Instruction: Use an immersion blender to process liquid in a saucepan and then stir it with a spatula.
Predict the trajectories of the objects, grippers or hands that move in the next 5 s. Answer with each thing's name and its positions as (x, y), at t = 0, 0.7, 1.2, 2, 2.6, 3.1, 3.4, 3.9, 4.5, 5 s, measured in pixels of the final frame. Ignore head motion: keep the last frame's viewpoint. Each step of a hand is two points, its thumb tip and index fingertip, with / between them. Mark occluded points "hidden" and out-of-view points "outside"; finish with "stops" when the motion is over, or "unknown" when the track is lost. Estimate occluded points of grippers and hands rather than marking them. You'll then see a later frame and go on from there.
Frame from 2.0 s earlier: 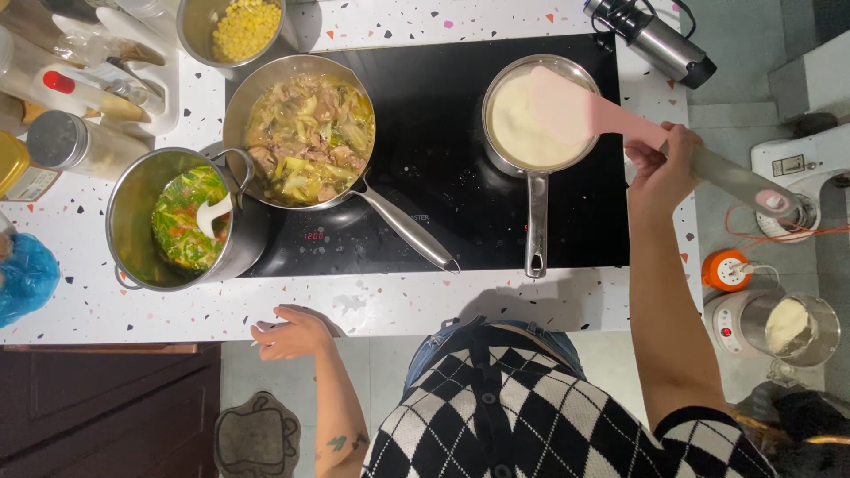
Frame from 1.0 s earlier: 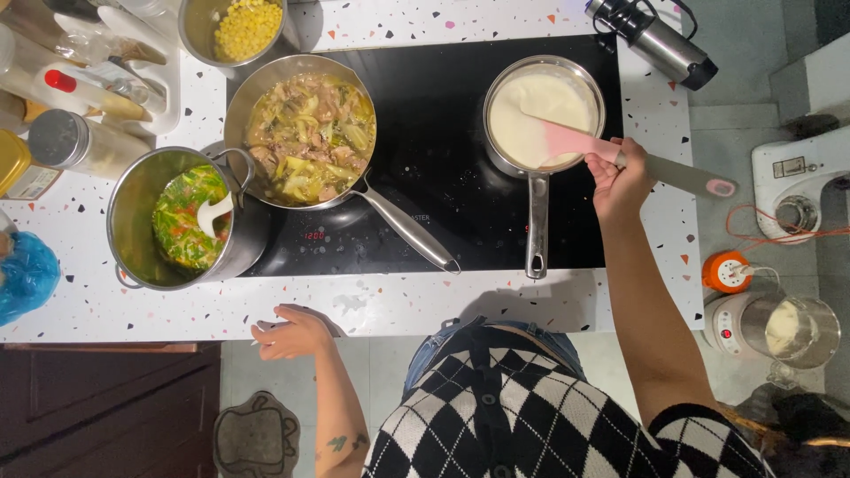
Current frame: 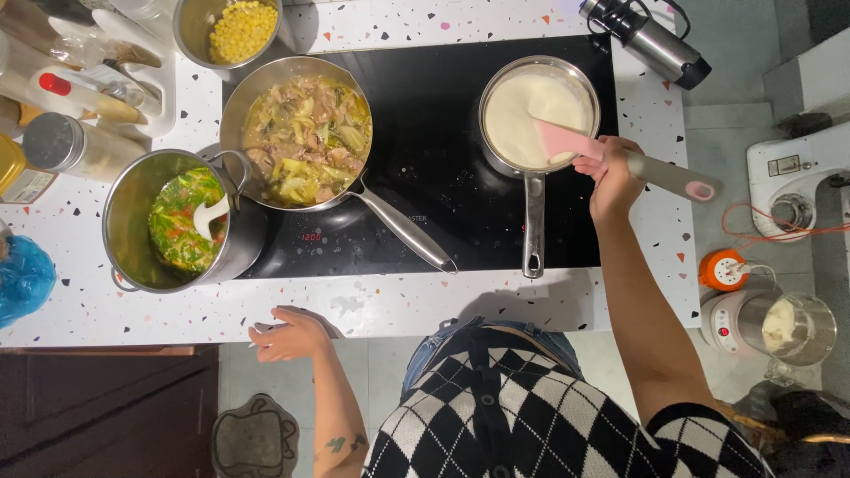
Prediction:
pink spatula with gray handle: (619, 158) (623, 148) (621, 152) (596, 147) (573, 171) (557, 160) (546, 161) (569, 174) stops
right hand: (613, 141)/(607, 139) (647, 139)/(634, 141) (619, 137)/(617, 134) (615, 135)/(603, 138) (559, 174)/(557, 170) (538, 158)/(539, 154) (528, 159)/(526, 155) (546, 166)/(544, 166) (551, 163)/(550, 160) (549, 161)/(551, 161)

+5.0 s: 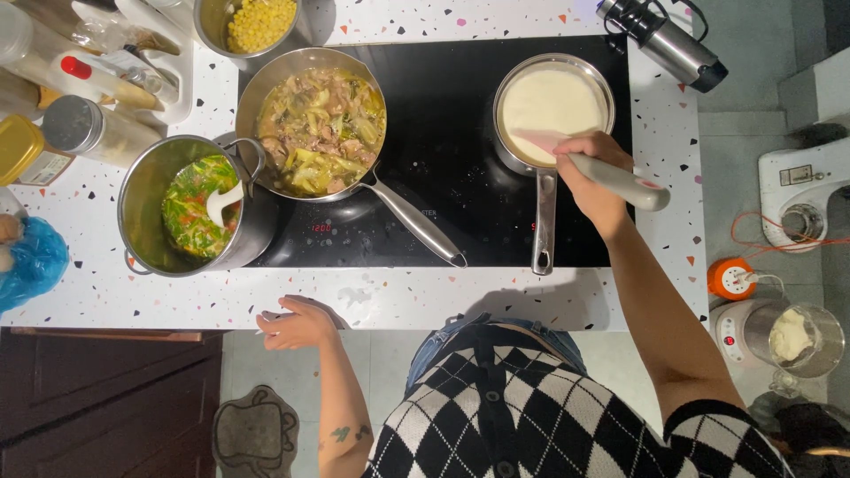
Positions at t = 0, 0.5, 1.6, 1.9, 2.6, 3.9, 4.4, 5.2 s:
pink spatula with gray handle: (586, 162) (636, 114) (603, 166) (601, 153) (594, 165) (608, 162) (601, 150) (608, 151)
right hand: (561, 151)/(563, 151) (628, 100)/(625, 100) (579, 158)/(580, 157) (579, 143)/(580, 143) (569, 159)/(571, 155) (583, 154)/(584, 153) (577, 143)/(582, 139) (585, 143)/(587, 142)

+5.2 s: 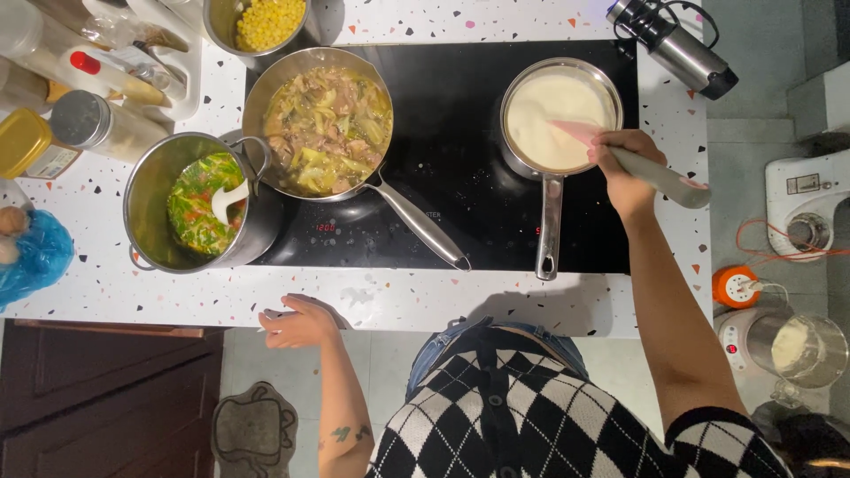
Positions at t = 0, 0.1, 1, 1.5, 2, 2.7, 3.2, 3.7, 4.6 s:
pink spatula with gray handle: (620, 154) (627, 162) (649, 125) (641, 159) (665, 129) (643, 148) (653, 135) (626, 127) (651, 126)
right hand: (596, 145)/(599, 144) (604, 154)/(605, 153) (647, 112)/(643, 112) (621, 146)/(616, 148) (665, 117)/(661, 118) (622, 138)/(616, 140) (653, 126)/(646, 126) (615, 114)/(610, 115) (646, 114)/(641, 115)

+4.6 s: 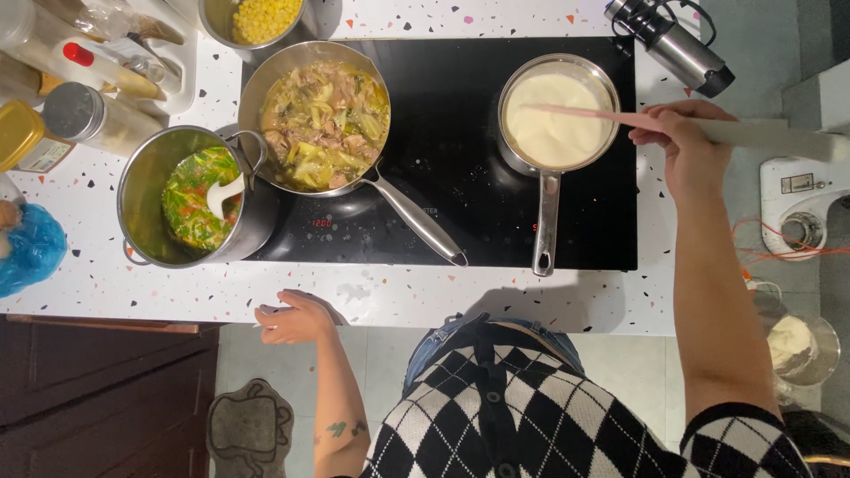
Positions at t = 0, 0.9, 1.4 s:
pink spatula with gray handle: (671, 126) (646, 156) (589, 181)
left hand: (281, 294)/(254, 312) (278, 291)/(251, 310) (253, 306)/(231, 311)
right hand: (666, 113)/(661, 114) (628, 143)/(621, 144) (566, 178)/(567, 173)

